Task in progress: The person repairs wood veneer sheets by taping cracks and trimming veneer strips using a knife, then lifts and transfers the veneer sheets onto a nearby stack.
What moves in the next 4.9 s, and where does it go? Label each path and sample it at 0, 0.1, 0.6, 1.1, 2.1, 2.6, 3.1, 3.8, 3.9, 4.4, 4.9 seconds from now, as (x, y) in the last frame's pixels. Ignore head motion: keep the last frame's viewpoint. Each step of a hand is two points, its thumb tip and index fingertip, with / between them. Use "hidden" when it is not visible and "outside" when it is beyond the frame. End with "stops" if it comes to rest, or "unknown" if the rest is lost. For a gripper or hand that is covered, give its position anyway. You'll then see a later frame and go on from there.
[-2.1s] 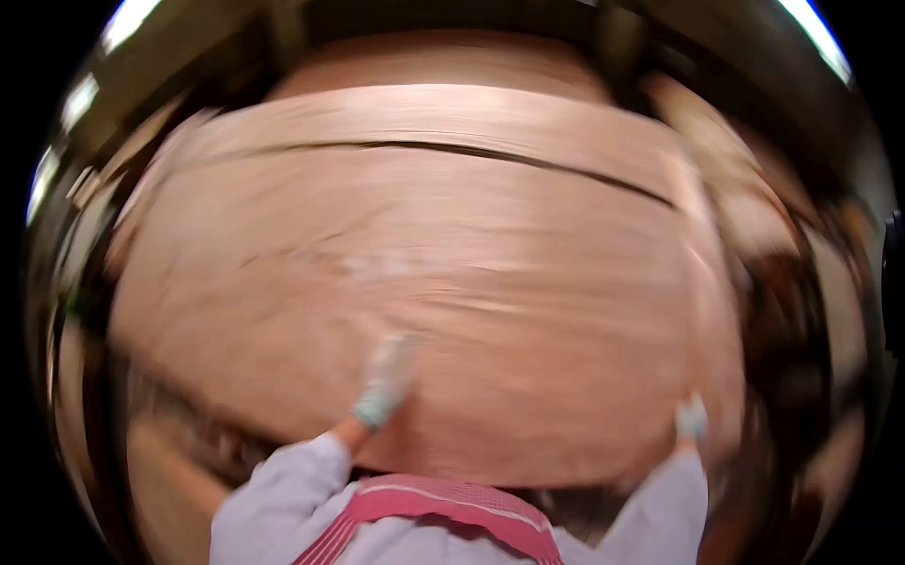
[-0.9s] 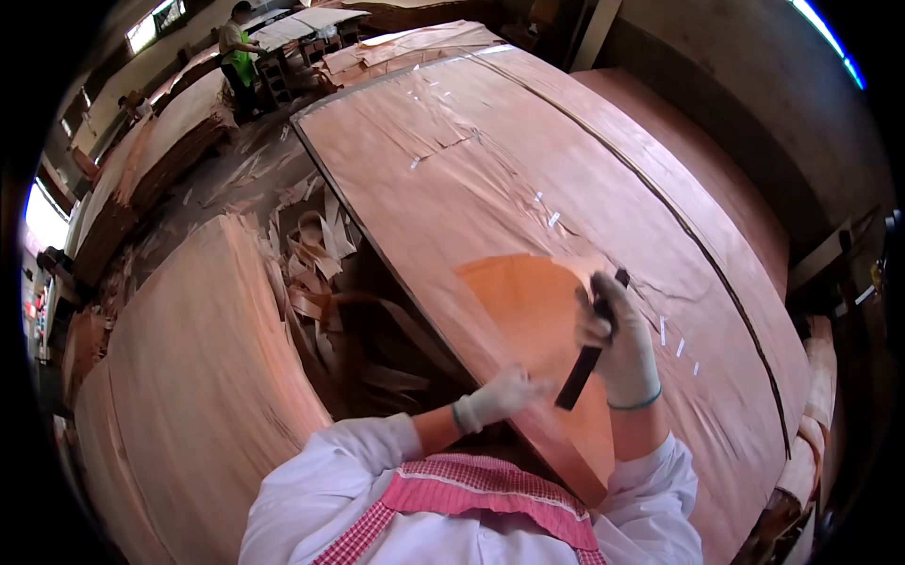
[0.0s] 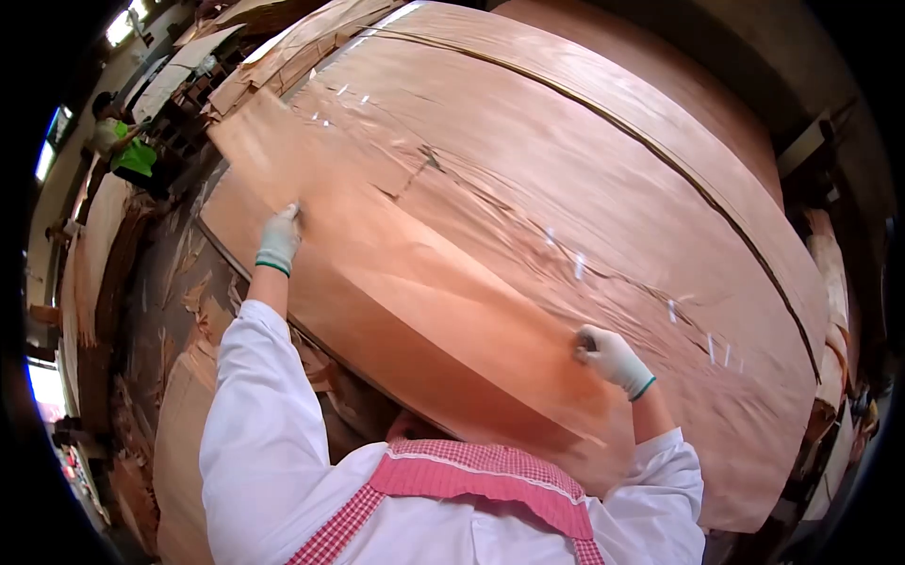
dark flat knife: (581, 342) (564, 320) (517, 178) (478, 179) (460, 202) (388, 130) (513, 202) (398, 106) (379, 59) (546, 14) (692, 326)
long orange veneer strip: (417, 297) (399, 273) (389, 155) (389, 149) (388, 149) (375, 141) (410, 158) (377, 136) (378, 134) (370, 198) (449, 248)
left hand: (293, 195)/(298, 196) (287, 183)/(292, 185) (319, 114)/(312, 110) (408, 151)/(412, 140) (392, 131)/(393, 115) (391, 133)/(387, 108) (394, 130)/(391, 114) (386, 145)/(390, 142) (387, 141)/(392, 136) (314, 138)/(322, 140) (383, 218)/(390, 227)
right hand: (578, 354)/(575, 349) (567, 327)/(562, 321) (508, 184)/(514, 184) (468, 162)/(473, 172) (464, 205)/(473, 206) (399, 127)/(405, 126) (498, 203)/(509, 201) (391, 112)/(394, 114) (368, 75)/(369, 80) (530, 45)/(531, 50) (690, 328)/(695, 323)

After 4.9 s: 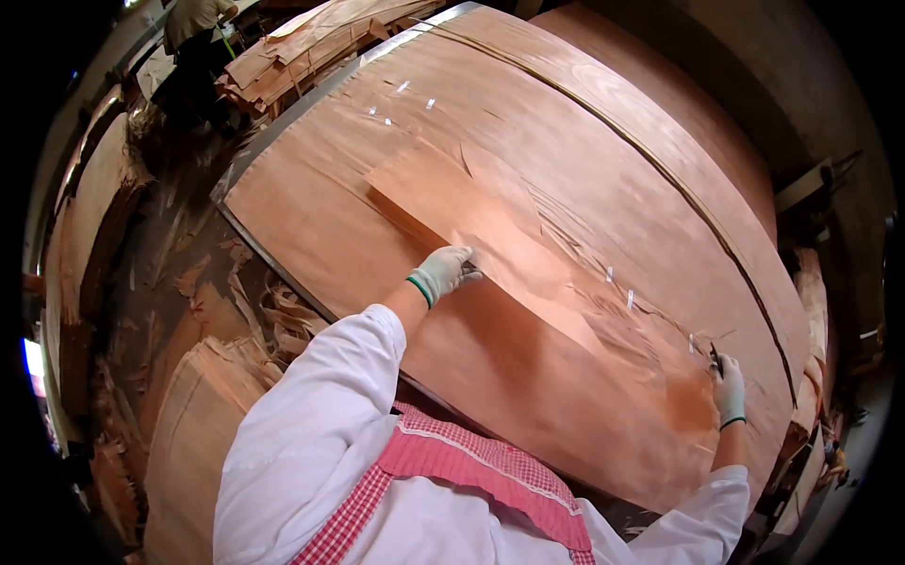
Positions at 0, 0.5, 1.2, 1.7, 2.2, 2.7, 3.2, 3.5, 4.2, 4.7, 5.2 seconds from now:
dark flat knife: (717, 362) (525, 296) (421, 205) (511, 214) (467, 187) (532, 325) (556, 256) (467, 332) (652, 461) outside (697, 524)
long orange veneer strip: (537, 282) (497, 254) (476, 224) (467, 211) (462, 214) (502, 248) (492, 237) (446, 268) (575, 348) outside hidden
left hand: (470, 243)/(475, 253) (444, 194)/(441, 186) (420, 165)/(423, 151) (424, 171)/(423, 142) (422, 168)/(423, 149) (457, 198)/(471, 179) (457, 198)/(457, 192) (451, 198)/(455, 195) (505, 401)/(537, 407) (571, 467)/(575, 462) (640, 450)/(641, 448)
right hand: (716, 363)/(719, 359) (527, 283)/(528, 294) (424, 213)/(430, 217) (511, 218)/(520, 220) (469, 187)/(476, 188) (532, 326)/(541, 331) (558, 268)/(561, 255) (477, 330)/(472, 304) (650, 449)/(649, 445) outside (719, 515)/(706, 513)

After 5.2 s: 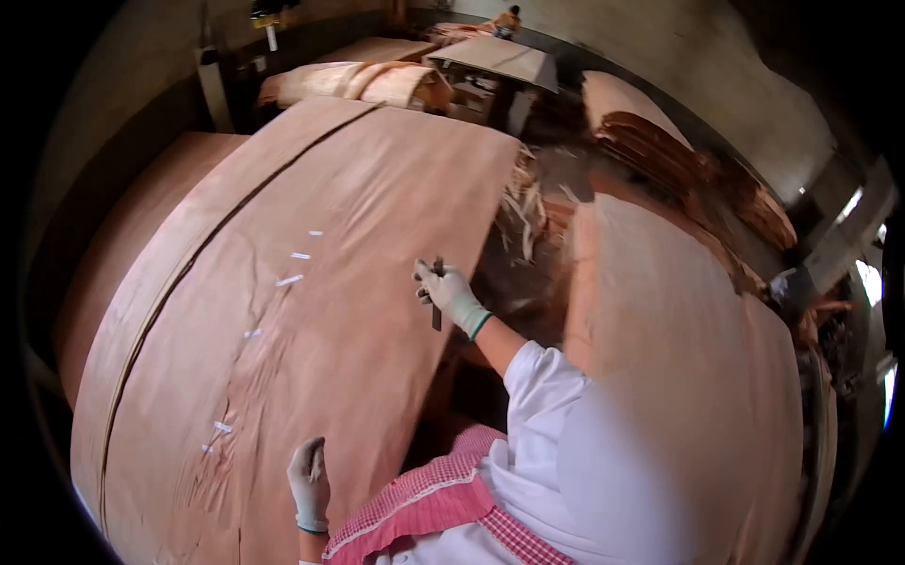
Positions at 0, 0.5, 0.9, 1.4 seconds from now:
dark flat knife: (437, 292) (328, 102) (294, 54) (277, 98)
white tape strip: (271, 38) (271, 38) (271, 38) (262, 60)
left hand: (317, 451)/(318, 444) (290, 341)/(289, 338) (292, 338)/(291, 338) (253, 202)/(246, 198)
right hand: (422, 262)/(423, 280) (309, 84)/(310, 89) (279, 40)/(284, 41) (263, 86)/(263, 90)

